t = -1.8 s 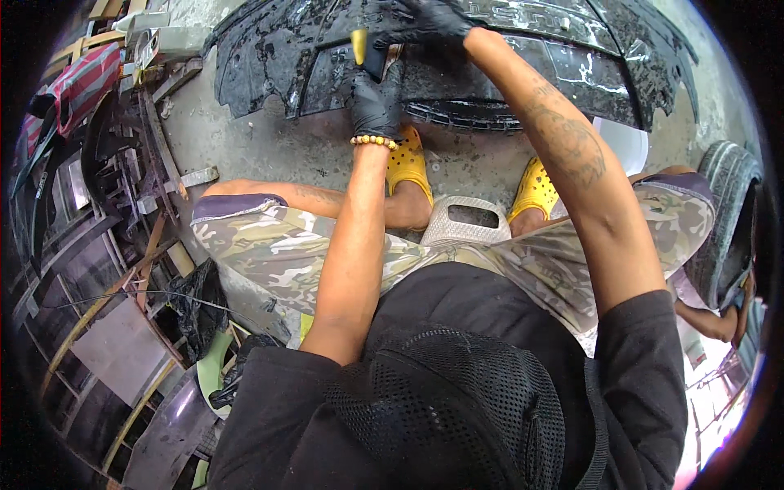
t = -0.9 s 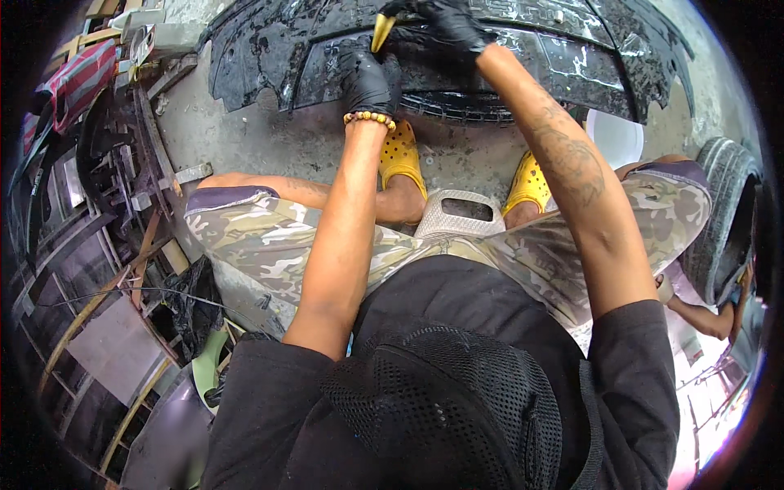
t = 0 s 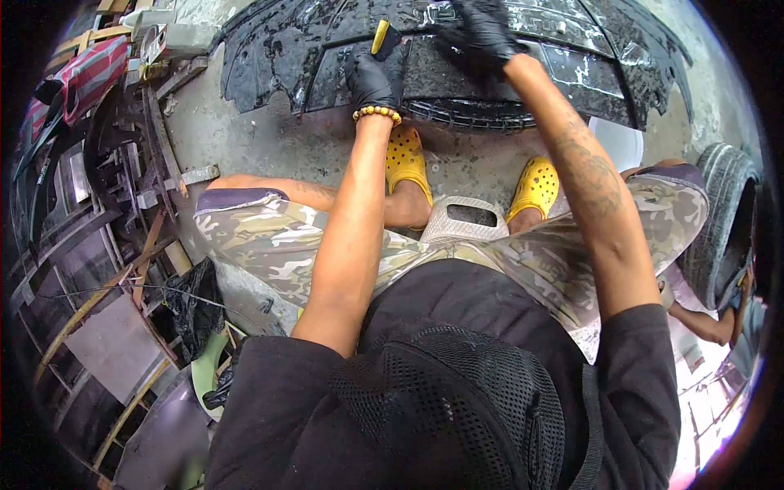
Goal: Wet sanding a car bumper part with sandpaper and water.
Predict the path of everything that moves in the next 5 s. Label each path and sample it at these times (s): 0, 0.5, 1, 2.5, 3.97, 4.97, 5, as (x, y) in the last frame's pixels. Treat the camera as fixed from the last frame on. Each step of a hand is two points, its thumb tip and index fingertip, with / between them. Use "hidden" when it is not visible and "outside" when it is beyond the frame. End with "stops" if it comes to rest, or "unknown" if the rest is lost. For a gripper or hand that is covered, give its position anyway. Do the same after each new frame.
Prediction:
black sandpaper with yellow backing: (385, 39) (390, 52) (383, 57) (388, 53) (387, 61) (393, 48) (391, 54)
right hand: (431, 26)/outside (478, 36)/(488, 2) stops

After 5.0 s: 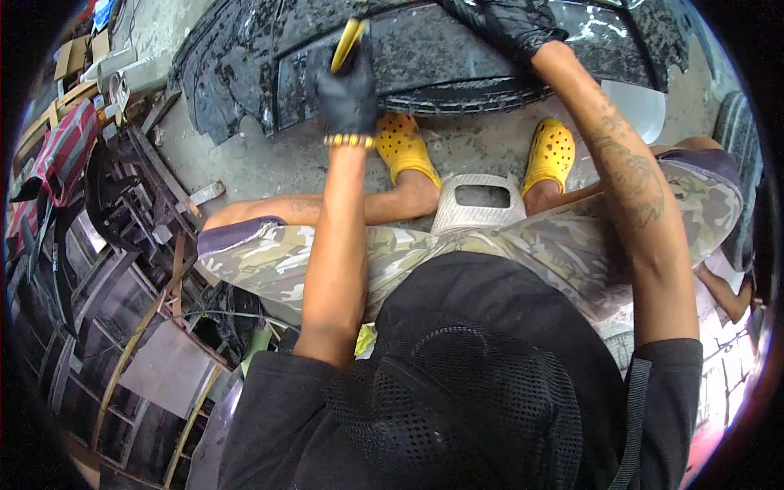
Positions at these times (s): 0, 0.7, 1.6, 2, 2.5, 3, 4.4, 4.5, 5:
black sandpaper with yellow backing: (349, 45) (363, 32) (356, 35) (333, 56) (346, 52) (345, 47) (353, 47) (353, 40) (354, 47)
left hand: (369, 34)/(356, 35) (371, 38)/(365, 37) (368, 42)/(355, 41) (357, 43)/(344, 46) (363, 37)/(352, 37) (361, 38)/(349, 40) (369, 40)/(355, 36) (364, 41)/(350, 38) (363, 37)/(348, 32)

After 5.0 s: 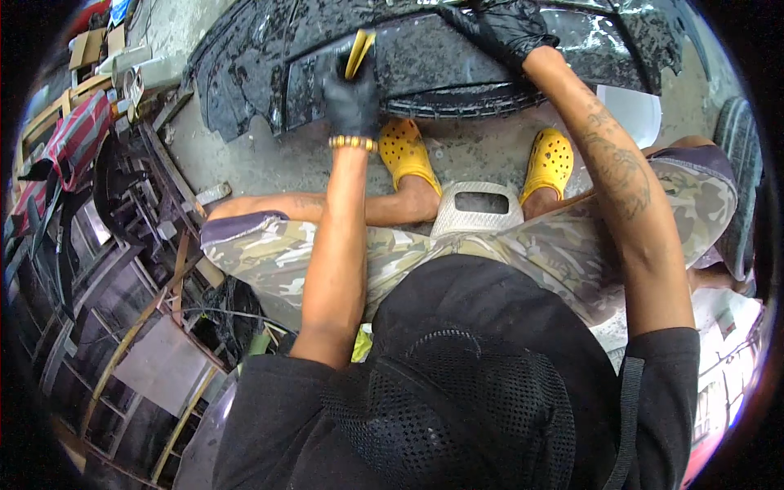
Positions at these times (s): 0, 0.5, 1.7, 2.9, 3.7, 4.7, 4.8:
black sandpaper with yellow backing: (360, 54) (338, 52) (338, 57) (364, 40) (364, 34) (319, 69) (319, 70)
left hand: (368, 45)/(355, 39) (356, 46)/(341, 51) (358, 49)/(342, 51) (378, 45)/(363, 36) (378, 44)/(368, 43) (339, 69)/(317, 58) (340, 68)/(317, 56)
right hand: (441, 9)/outside (445, 8)/outside (443, 7)/outside (446, 10)/outside (446, 7)/outside (400, 46)/(404, 35) (382, 43)/(392, 29)

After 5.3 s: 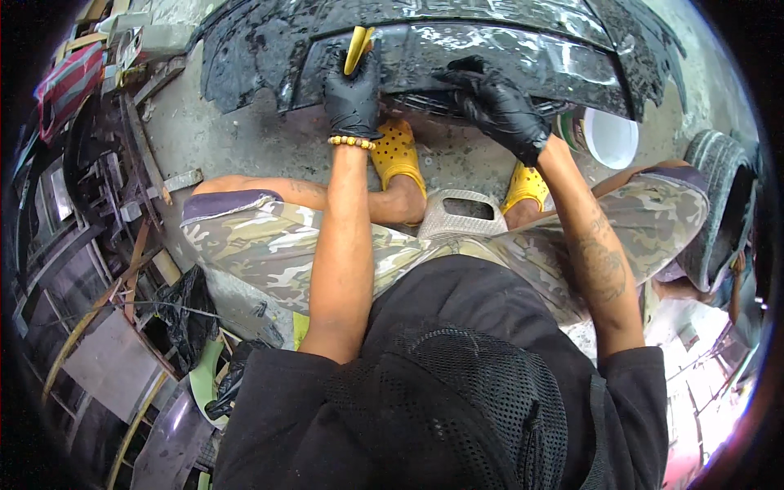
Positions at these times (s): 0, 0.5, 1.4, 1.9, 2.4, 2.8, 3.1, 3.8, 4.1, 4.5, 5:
black sandpaper with yellow backing: (359, 49) (383, 58) (592, 72) (542, 62) (512, 48) (536, 36) (517, 60) (517, 77) (514, 74) (511, 66) (496, 52)
brown wooden sanding block: hidden hidden (577, 120) (529, 106) (477, 85) (438, 71) (474, 54) (476, 34) (481, 55) (487, 86) (493, 127)
left hand: (378, 52)/(368, 52) (406, 65)/(392, 45) (598, 81)/(600, 78) (540, 57)/(556, 63) (481, 54)/(515, 42) (450, 39)/(443, 10) (508, 68)/(501, 48) (496, 74)/(513, 41) (513, 67)/(518, 32) (497, 47)/(510, 25) (506, 67)/(525, 45)
right hand: (452, 97)/(436, 75) (714, 187)/(715, 170) (683, 116)/(658, 97) (577, 65)/(566, 43) (548, 64)/(542, 43) (577, 40)/(560, 26) (560, 32)/(540, 21) (537, 31)/(523, 19) (531, 32)/(520, 21) (546, 27)/(522, 17) (523, 61)/(507, 39)

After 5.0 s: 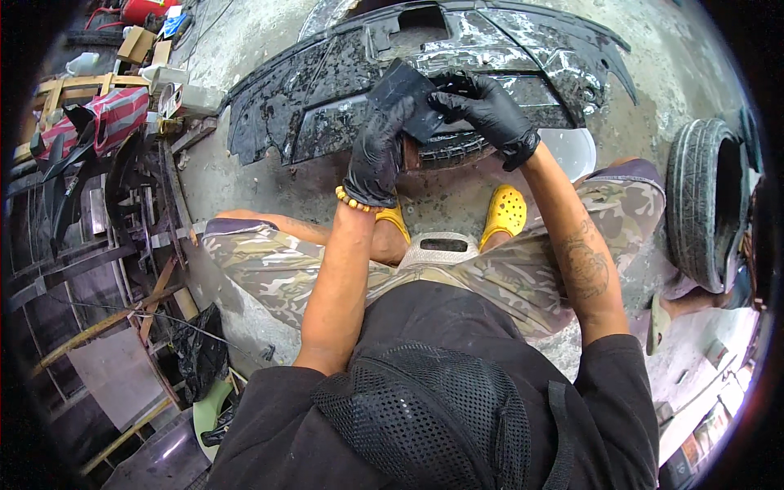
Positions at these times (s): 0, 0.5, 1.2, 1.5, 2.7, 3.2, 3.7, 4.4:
black sandpaper with yellow backing: (408, 99) (395, 111) (394, 115) (394, 122) (381, 139) (380, 139) (392, 149) (342, 124)
brown wooden sanding block: (409, 152) (410, 157) (395, 160) (393, 166) (382, 183) (380, 183) (387, 191) hidden
left hand: (407, 107)/(423, 87) (393, 118)/(408, 102) (379, 116)/(396, 97) (382, 116)/(398, 100) (353, 150)/(378, 128) (349, 147)/(375, 124) (372, 150)/(386, 129) (359, 127)/(347, 108)
right hand: (433, 101)/(425, 88) (436, 104)/(425, 90) (431, 106)/(423, 95) (426, 113)/(416, 100) (411, 130)/(399, 110) (412, 133)/(397, 114) (414, 138)/(399, 117) (416, 141)/(414, 97)

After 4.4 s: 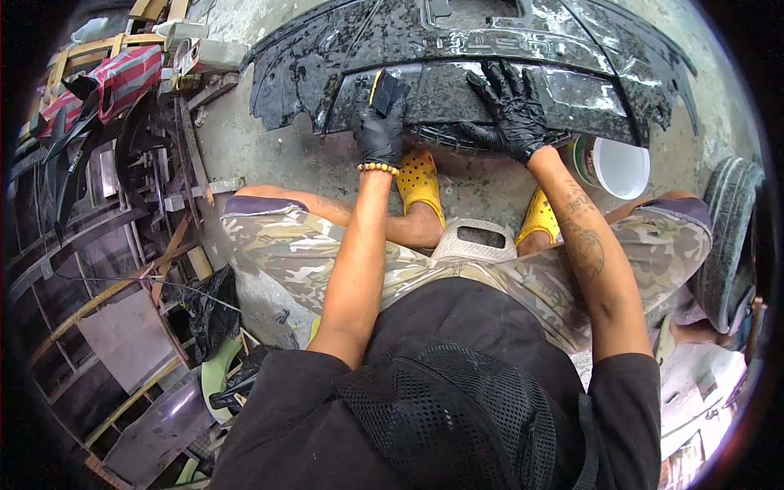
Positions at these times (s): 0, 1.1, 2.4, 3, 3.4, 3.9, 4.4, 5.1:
black sandpaper with yellow backing: (386, 93) (398, 91) (388, 78) (396, 91) (401, 71) (398, 85) (396, 87) (398, 78)
left hand: (405, 99)/(393, 76) (410, 93)/(396, 80) (406, 79)/(392, 81) (387, 78)/(394, 77) (417, 80)/(402, 77) (412, 86)/(401, 86) stops

